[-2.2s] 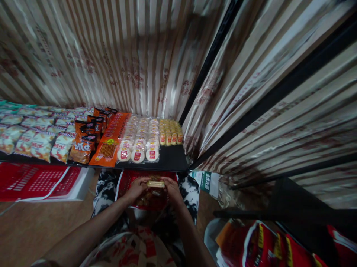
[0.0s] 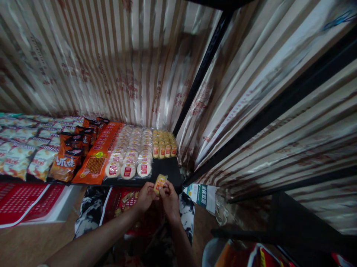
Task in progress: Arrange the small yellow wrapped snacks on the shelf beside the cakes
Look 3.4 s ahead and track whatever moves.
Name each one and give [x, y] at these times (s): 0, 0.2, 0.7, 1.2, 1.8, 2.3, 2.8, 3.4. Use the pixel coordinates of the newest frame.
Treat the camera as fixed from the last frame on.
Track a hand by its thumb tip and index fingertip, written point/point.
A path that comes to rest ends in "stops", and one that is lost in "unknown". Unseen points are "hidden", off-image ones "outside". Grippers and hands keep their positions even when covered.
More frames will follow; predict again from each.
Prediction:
small yellow wrapped snack pack: [160, 183] [161, 181] [162, 170] [160, 159] [157, 156] stops
left hand: [160, 191]/[156, 188] [161, 189]/[158, 187] [157, 184]/[159, 177] [162, 168]/[160, 161] [162, 163]/[159, 159] [160, 161]/[158, 158] [159, 163]/[159, 159] [160, 164]/[161, 161]
right hand: [160, 186]/[163, 181] [161, 186]/[163, 180] [163, 173]/[165, 169] [160, 163]/[161, 159] [158, 159]/[159, 155] [158, 159]/[159, 153] [160, 162]/[158, 156] [161, 165]/[159, 158]

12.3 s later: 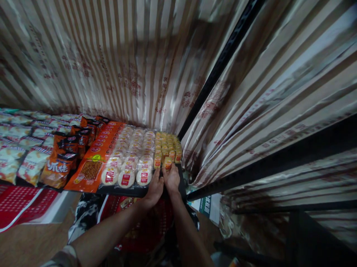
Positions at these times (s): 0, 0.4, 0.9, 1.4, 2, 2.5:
left hand: [164, 177]/[161, 168] [163, 178]/[160, 167] [162, 178]/[160, 168] [164, 176]/[165, 169] [165, 178]/[166, 171] [162, 200]/[167, 191]
right hand: [165, 168]/[171, 163] [164, 166]/[170, 161] [164, 166]/[169, 162] [167, 171]/[166, 166] [168, 174]/[167, 167] [164, 190]/[160, 184]

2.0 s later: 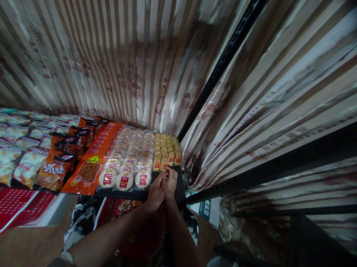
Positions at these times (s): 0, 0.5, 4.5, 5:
left hand: [164, 181]/[165, 173] [161, 203]/[166, 194] [124, 216]/[127, 211] [126, 218]/[131, 212]
right hand: [167, 176]/[166, 169] [163, 193]/[159, 186] [131, 220]/[133, 216] [128, 223]/[131, 218]

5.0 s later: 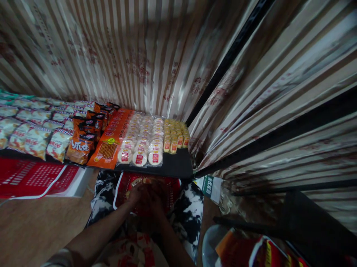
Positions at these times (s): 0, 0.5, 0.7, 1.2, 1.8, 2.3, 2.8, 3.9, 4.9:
small yellow wrapped snack pack: hidden [151, 188] [153, 189] [157, 187] [164, 184] [173, 176] [181, 167] [184, 157] [185, 150]
right hand: [145, 193]/[146, 190] [149, 195]/[148, 191] [152, 196]/[150, 191] [157, 195]/[156, 188] [165, 191]/[164, 186] [174, 182]/[174, 177] [183, 171]/[183, 167] [184, 163]/[186, 158] [184, 154]/[187, 149]

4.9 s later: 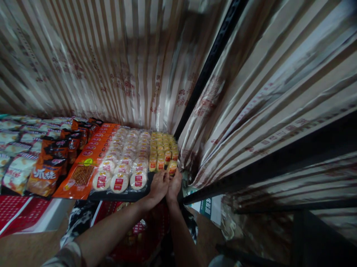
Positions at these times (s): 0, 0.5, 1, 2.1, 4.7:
left hand: [167, 175]/[168, 171] [165, 176]/[166, 171] [164, 177]/[166, 172] [167, 179]/[170, 178] [115, 225]/[115, 225]

